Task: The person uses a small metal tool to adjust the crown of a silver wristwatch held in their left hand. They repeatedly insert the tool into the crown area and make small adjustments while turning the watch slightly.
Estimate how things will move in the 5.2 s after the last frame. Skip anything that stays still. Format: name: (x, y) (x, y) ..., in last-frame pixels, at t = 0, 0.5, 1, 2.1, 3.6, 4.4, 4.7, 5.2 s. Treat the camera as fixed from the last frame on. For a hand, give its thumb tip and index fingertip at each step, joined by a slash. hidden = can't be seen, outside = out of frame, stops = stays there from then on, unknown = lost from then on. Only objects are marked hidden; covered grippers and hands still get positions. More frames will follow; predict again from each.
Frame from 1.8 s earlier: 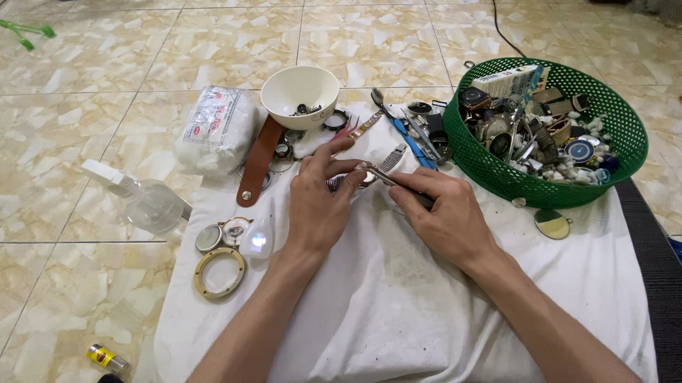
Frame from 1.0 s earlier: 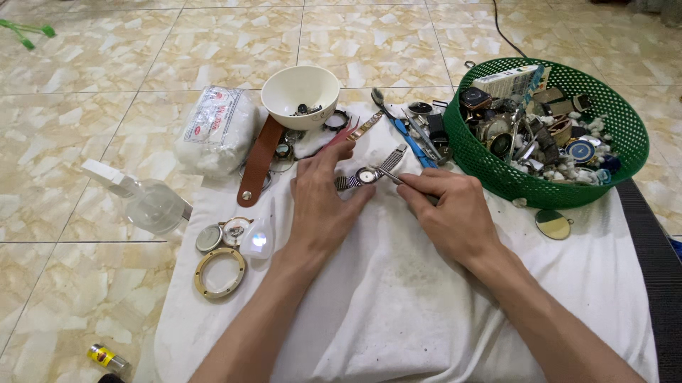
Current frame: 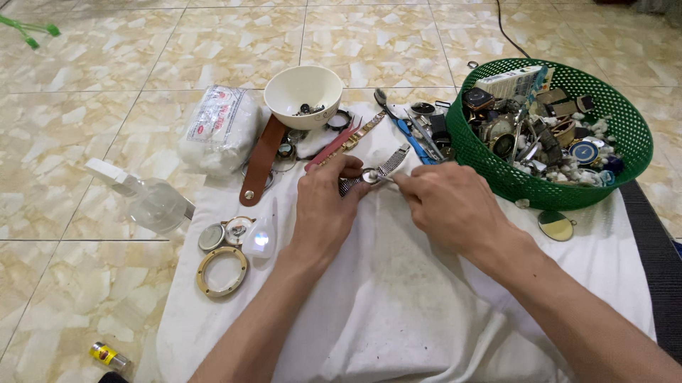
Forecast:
left hand: (368, 186)/(362, 165) (365, 185)/(359, 168) (366, 186)/(361, 168) (370, 184)/(362, 168) (374, 183)/(357, 163) (373, 184)/(349, 163) stops
right hand: (410, 193)/(407, 198) (402, 188)/(399, 203) (414, 191)/(410, 205) (410, 192)/(396, 201) (399, 188)/(393, 191) (400, 184)/(398, 192) (394, 186)/(390, 194) (395, 190)/(388, 190)

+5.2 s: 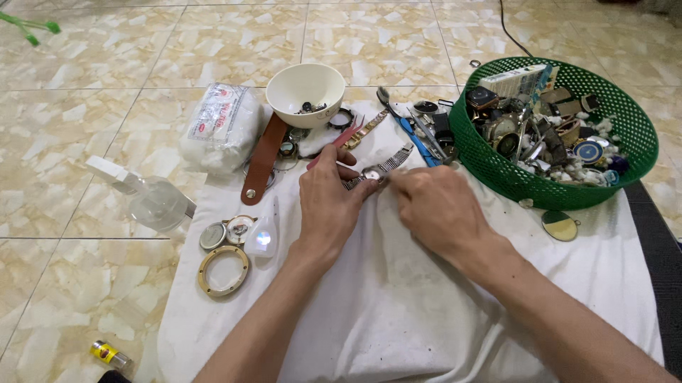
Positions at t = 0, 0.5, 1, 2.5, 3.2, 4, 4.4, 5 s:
metal tweezers: (392, 179) (395, 182) (412, 178) (406, 167) (418, 177) (402, 178) (400, 178) (405, 183)
left hand: (376, 183)/(353, 162) (377, 183)/(354, 161) (394, 184)/(365, 149) (390, 178)/(370, 148) (366, 185)/(359, 150) (366, 178)/(365, 149) (368, 178)/(363, 147) (367, 176)/(366, 171)
right hand: (398, 189)/(390, 189) (403, 190)/(395, 193) (419, 180)/(407, 170) (411, 170)/(401, 177) (429, 181)/(414, 173) (413, 188)/(400, 185) (408, 178)/(390, 176) (415, 187)/(396, 176)

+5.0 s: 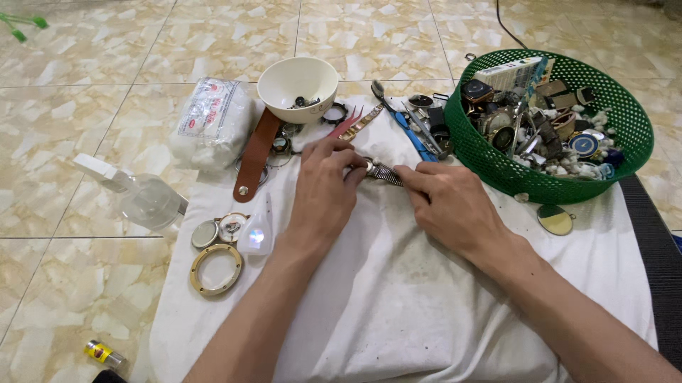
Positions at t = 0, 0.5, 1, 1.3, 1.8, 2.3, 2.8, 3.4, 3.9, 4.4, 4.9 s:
metal tweezers: (401, 178) (398, 178) (399, 176) (399, 175) (402, 179) (402, 177) (399, 176) (399, 177) (403, 175) (401, 174) (421, 179)
right hand: (410, 181)/(391, 171) (406, 181)/(391, 175) (404, 177)/(386, 172) (405, 175)/(388, 172) (406, 179)/(390, 173) (404, 178)/(391, 164) (404, 175)/(391, 175) (399, 173)/(387, 175) (408, 173)/(392, 165) (405, 173)/(388, 163) (430, 179)/(411, 170)

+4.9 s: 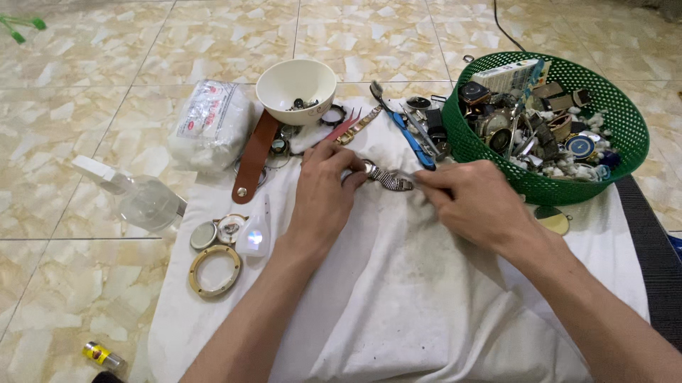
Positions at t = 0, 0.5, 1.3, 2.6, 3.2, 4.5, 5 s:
silver wristwatch: (369, 168) (363, 166) (356, 170) (365, 142) (365, 159) (365, 152) (366, 152)
metal tweezers: (419, 181) (430, 173) (468, 190) (435, 154) (424, 170) (428, 168) (439, 166)
left hand: (365, 171)/(363, 168) (355, 183)/(353, 142) (351, 170)/(346, 153) (361, 128)/(383, 124) (374, 122)/(385, 136) (388, 138)/(386, 138) (389, 141)/(388, 139)
right hand: (428, 181)/(409, 172) (422, 179)/(421, 166) (389, 173)/(396, 162) (440, 146)/(425, 143) (415, 163)/(406, 155) (419, 157)/(415, 155) (442, 149)/(439, 148)

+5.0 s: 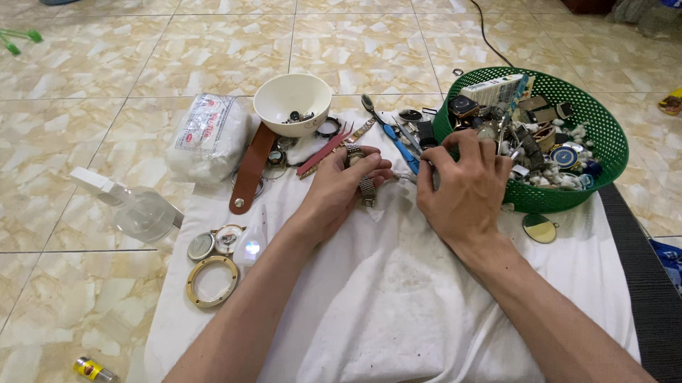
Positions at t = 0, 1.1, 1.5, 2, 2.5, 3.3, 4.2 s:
silver wristwatch: (359, 164) (344, 153) (349, 159) (342, 157) (341, 157) (350, 164) (353, 162)
metal tweezers: (429, 177) (423, 173) (415, 184) (409, 183) (405, 190) (418, 169) (422, 164)
left hand: (381, 153)/(380, 151) (364, 150)/(365, 136) (370, 159)/(369, 140) (363, 170)/(354, 138) (362, 162)/(354, 138) (356, 155)/(362, 140) (352, 151)/(365, 142)
right hand: (432, 161)/(429, 159) (417, 162)/(406, 157) (402, 176)/(398, 173) (404, 182)/(390, 172) (401, 190)/(399, 185) (412, 158)/(406, 155) (418, 163)/(413, 148)

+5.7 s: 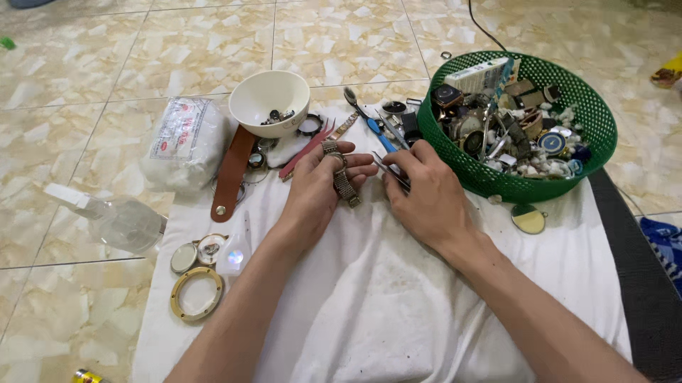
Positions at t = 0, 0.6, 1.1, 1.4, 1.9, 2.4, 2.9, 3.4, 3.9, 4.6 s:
silver wristwatch: (337, 165) (336, 160) (338, 170) (337, 165) (344, 164) (346, 164) (306, 145) (327, 157) (350, 170) (351, 169)
red tweezers: (305, 151) (305, 151) (305, 151) (305, 151) (305, 151) (305, 151) (316, 144) (335, 144) (419, 141) (382, 164)
left hand: (342, 160)/(352, 147) (351, 156)/(354, 147) (346, 146)/(355, 145) (342, 161)/(353, 146) (339, 158)/(362, 142) (342, 158)/(363, 145) (303, 163)/(305, 145) (334, 155)/(329, 141) (342, 154)/(368, 145) (345, 151)/(367, 150)
right hand: (388, 171)/(386, 163) (387, 172)/(382, 160) (386, 177)/(380, 162) (401, 164)/(395, 151) (386, 165)/(385, 159) (388, 162)/(382, 159) (382, 177)/(383, 169) (378, 169)/(379, 160) (413, 150)/(412, 145) (378, 171)/(377, 170)

